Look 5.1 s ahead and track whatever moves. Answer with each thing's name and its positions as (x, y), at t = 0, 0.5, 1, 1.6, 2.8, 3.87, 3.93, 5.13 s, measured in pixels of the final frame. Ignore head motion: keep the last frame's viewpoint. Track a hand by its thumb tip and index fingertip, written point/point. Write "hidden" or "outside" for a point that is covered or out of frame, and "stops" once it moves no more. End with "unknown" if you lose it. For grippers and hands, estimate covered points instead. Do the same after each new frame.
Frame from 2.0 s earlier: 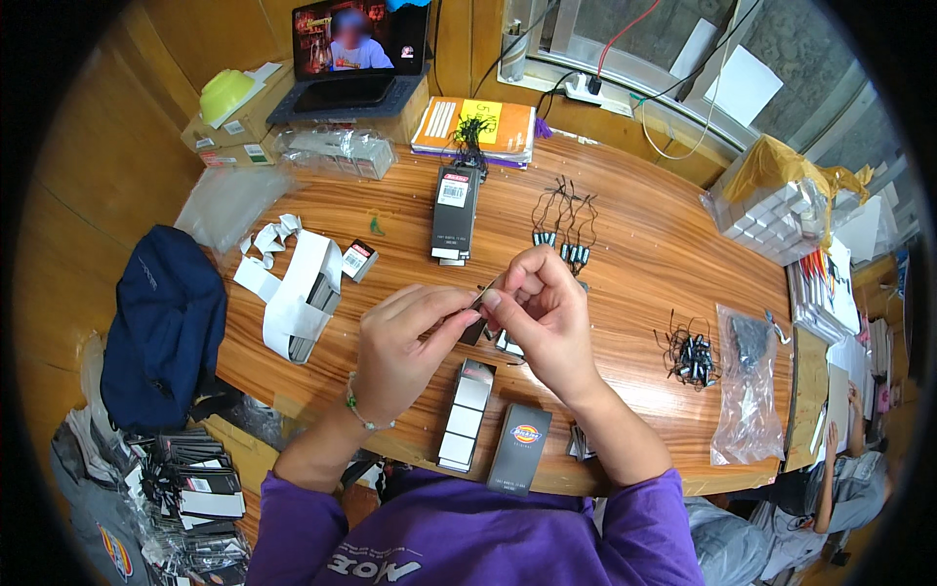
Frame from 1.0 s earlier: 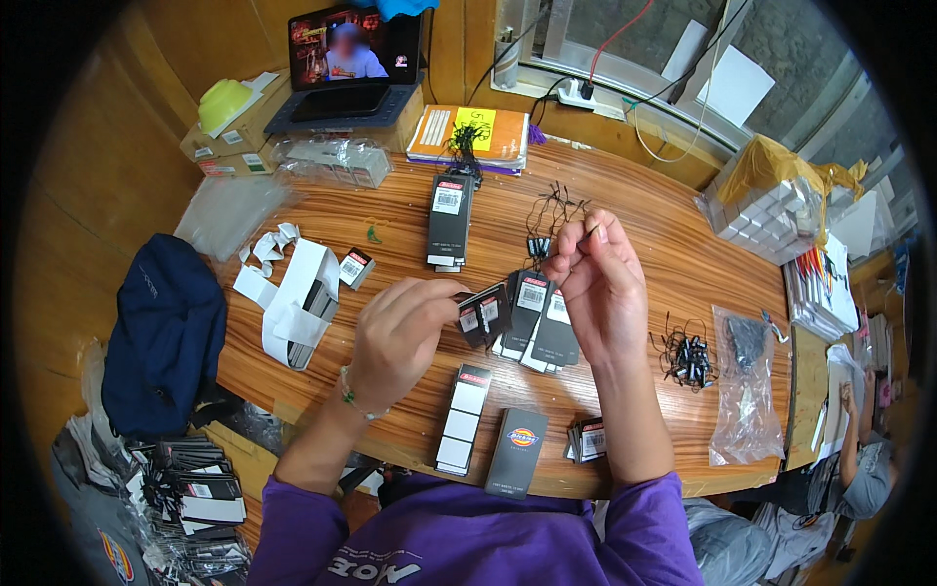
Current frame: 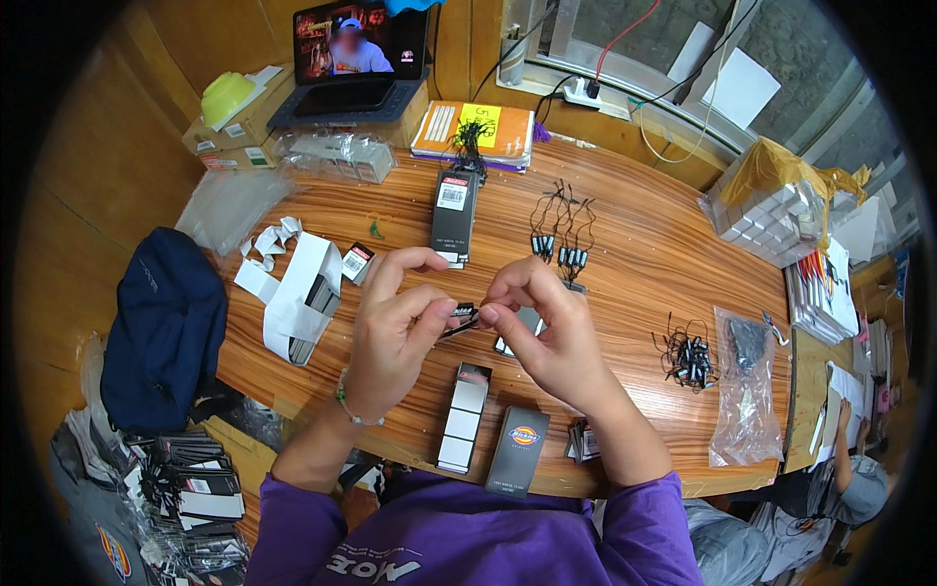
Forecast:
strung set of hang tags: (461, 322) (459, 329) (449, 358) (454, 339) (486, 357) (554, 308) (554, 308) (531, 313)
left hand: (455, 304)/(445, 314) (461, 311)/(453, 317) (453, 322)/(451, 338) (453, 307)/(444, 304) (483, 345)/(495, 298) (556, 310)/(549, 257) (557, 309)/(550, 251) (520, 291)/(517, 255)
right hand: (487, 311)/(495, 291) (485, 313)/(495, 299) (473, 345)/(483, 334) (465, 323)/(471, 319) (622, 217)/(611, 223) (666, 119)/(659, 119) (673, 116)/(665, 116) (575, 150)/(566, 154)

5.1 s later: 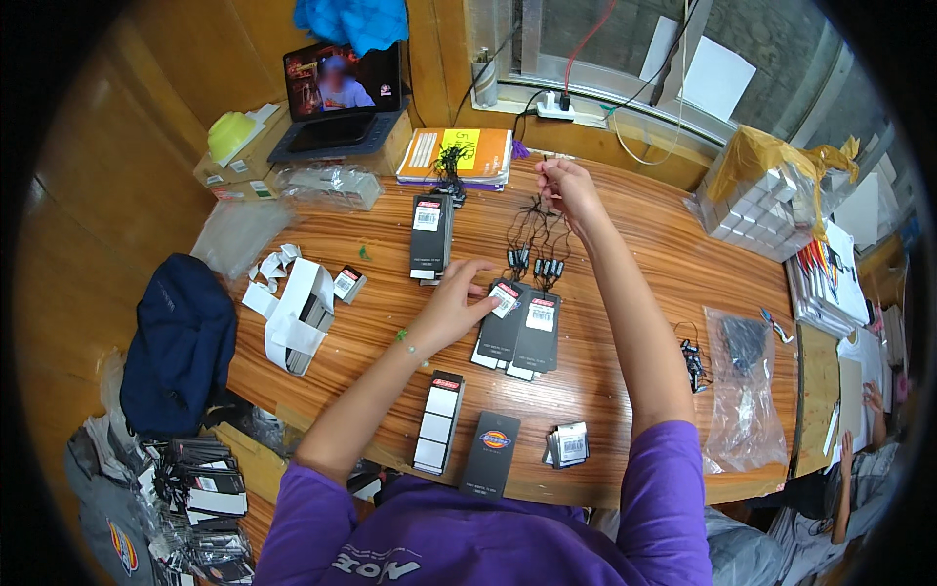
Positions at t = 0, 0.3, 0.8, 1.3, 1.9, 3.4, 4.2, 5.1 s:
black logo hang tag: (490, 454) (490, 454) (490, 454) (492, 450) (501, 430) (473, 396) (431, 345) (422, 346)
small barcode tag: (571, 444) (571, 444) (571, 444) (572, 440) (504, 426) (460, 392) (421, 331) (420, 333)
black string with plastic seal: hidden hidden hidden hidden hidden (460, 358) (477, 289) (440, 324)
left hand: (496, 303)/(492, 269) (459, 339)/(456, 299) (494, 462)/(496, 411) (494, 456)/(498, 407) (493, 433)/(501, 419) (457, 393)/(462, 375) (420, 325)/(420, 312) (424, 325)/(414, 324)
right hand: (545, 164)/(537, 168) (542, 186)/(540, 182) (572, 417)/(571, 381) (575, 439)/(579, 421) (510, 436)/(525, 400) (464, 360)/(460, 341) (515, 278)/(503, 269) (446, 326)/(444, 318)

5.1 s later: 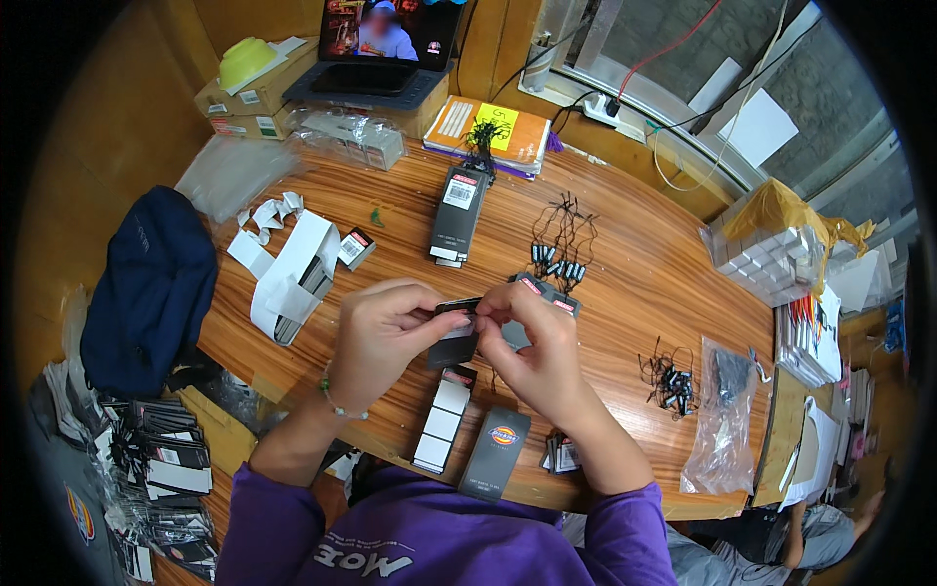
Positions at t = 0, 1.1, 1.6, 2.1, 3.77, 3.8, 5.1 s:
black logo hang tag: (454, 340) (452, 360) (458, 343) (464, 328) (436, 291) (435, 296) (621, 344)
black string with plastic seal: (480, 319) (476, 320) (473, 319) (479, 331) (473, 329) (473, 334) (668, 280)
left hand: (457, 316)/(445, 313) (463, 340)/(454, 325) (459, 332)/(453, 320) (463, 338)/(461, 323) (455, 343)/(469, 330) (456, 345)/(469, 331) (447, 409)/(445, 362)
right hand: (484, 321)/(487, 313) (484, 325)/(488, 310) (482, 323)/(486, 316) (477, 319)/(482, 310) (483, 326)/(483, 322) (482, 327)/(483, 323) (671, 288)/(665, 253)

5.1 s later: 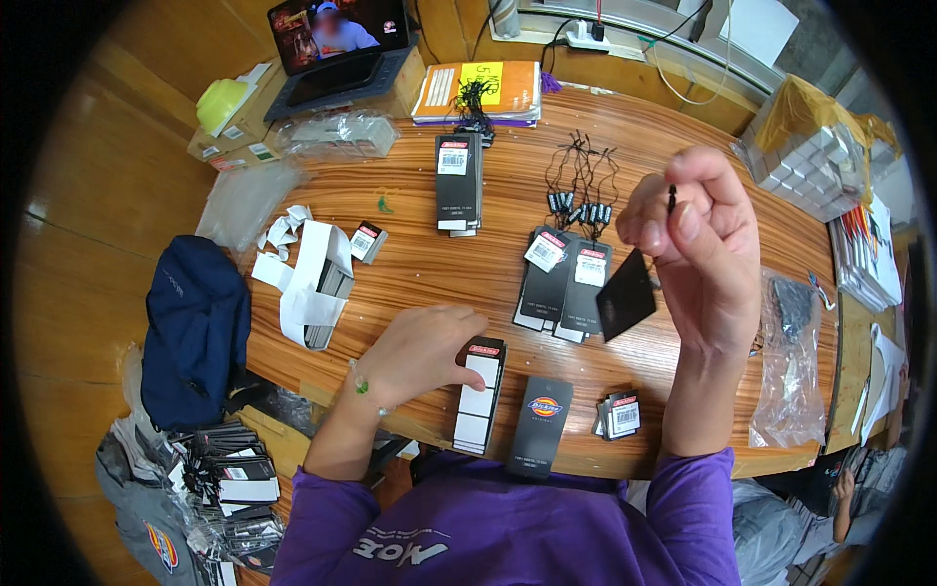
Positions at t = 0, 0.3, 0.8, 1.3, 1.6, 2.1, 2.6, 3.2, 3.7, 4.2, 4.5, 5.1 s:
black logo hang tag: (625, 297) (523, 304) (514, 319) (506, 331) (502, 337) (484, 315) (491, 331) (485, 291) (489, 309) (488, 325) hidden hidden
long white paneled tag: (477, 396) (475, 347) (460, 313) (465, 326) (469, 320) (414, 273) (480, 288) hidden hidden hidden hidden hidden
black string with plastic seal: (671, 205) (517, 292) (483, 279) (474, 286) (473, 280) (478, 288) (541, 234) (457, 281) (454, 286) (462, 301) (468, 323) (454, 341)
left hand: (482, 386)/(473, 338) (477, 329)/(470, 307) (458, 302)/(456, 280) (465, 306)/(456, 288) (467, 307)/(456, 287) (456, 311)/(466, 290) (458, 308)/(470, 298) (452, 290)/(442, 281) (448, 291)/(444, 295) (446, 292)/(440, 323) (459, 310)/(448, 332) (439, 321)/(447, 353)
right hand: (676, 215)/(660, 171) (546, 285)/(535, 268) (492, 289)/(492, 266) (489, 294)/(485, 275) (478, 284)/(483, 266) (482, 277)/(472, 279) (606, 172)/(598, 173) (538, 258)/(530, 243) (493, 293)/(491, 268) (491, 303)/(488, 276) (489, 327)/(482, 300) (472, 345)/(481, 335)

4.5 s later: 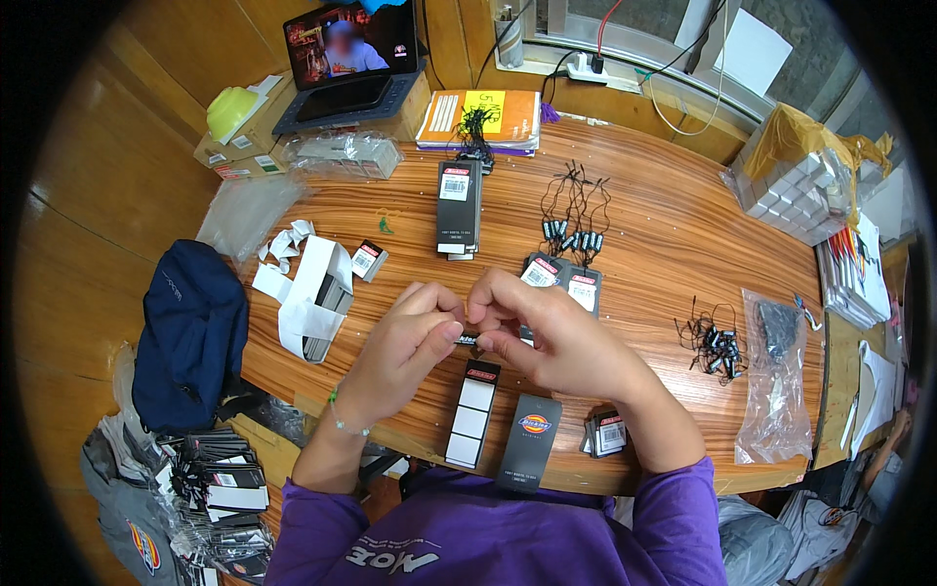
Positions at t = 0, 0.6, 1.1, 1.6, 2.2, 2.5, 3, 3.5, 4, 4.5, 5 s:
black logo hang tag: hidden hidden hidden (558, 321) (598, 313) (603, 314) (545, 295) stops
small barcode tag: hidden hidden hidden hidden (582, 284) (583, 285) (540, 275) stops
black string with plastic seal: (467, 340) (455, 356) (460, 342) (547, 210) (610, 223) (608, 225) (567, 208) hidden hidden hidden hidden
small barcode tag: (609, 432) (609, 432) (609, 432) (609, 432) (609, 432) (609, 432) (609, 432) (609, 432) (612, 430) (608, 456) (525, 414)
left hand: (460, 327)/(447, 349) (443, 336)/(447, 368) (447, 334)/(437, 339) (512, 289)/(501, 245) (570, 271)/(573, 256) (571, 277)/(570, 259) (532, 300)/(527, 251) (494, 421)/(494, 352) (526, 449)/(528, 397) (536, 436)/(530, 414) (508, 408)/(511, 381)
right hand: (487, 345)/(481, 319) (471, 360)/(481, 351) (460, 362)/(472, 363) (552, 215)/(532, 244) (640, 163)/(627, 170) (637, 165)/(623, 169) (583, 167)/(583, 162) (587, 386)/(587, 363) (615, 434)/(621, 407) (604, 450)/(609, 432) (720, 363)/(718, 354)

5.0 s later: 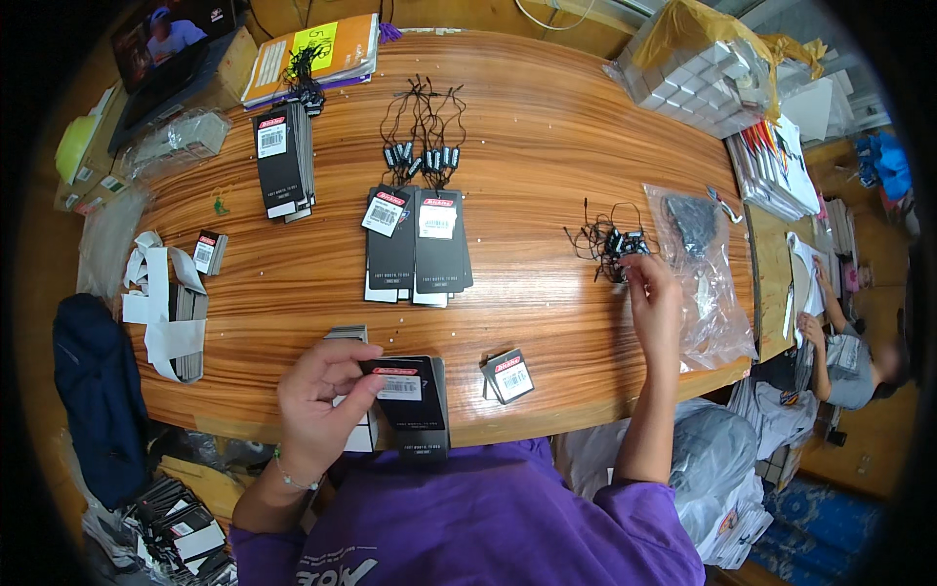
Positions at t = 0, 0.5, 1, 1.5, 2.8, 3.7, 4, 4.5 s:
black logo hang tag: (410, 398) (415, 395) (440, 373) (360, 322) (318, 306) stops
small barcode tag: (397, 384) (407, 382) (431, 372) hidden (315, 293) (317, 294) hidden hidden
black string with plastic seal: (627, 261) (665, 234) (597, 235) (336, 290) (326, 269) (329, 290) (336, 304) (332, 302)
left hand: (377, 380)/(369, 350) (389, 375)/(385, 342) (414, 366)/(416, 349) (337, 324)/(335, 304) (301, 294)/(294, 272) (317, 307)/(307, 292) (314, 317)/(306, 304) (316, 327)/(308, 310)
right hand: (629, 269)/(625, 260) (663, 241)/(670, 215) (614, 232)/(614, 216) (340, 277)/(341, 262) (350, 268)/(352, 259) (340, 301)/(345, 300) (352, 306)/(353, 300) (345, 315)/(347, 303)

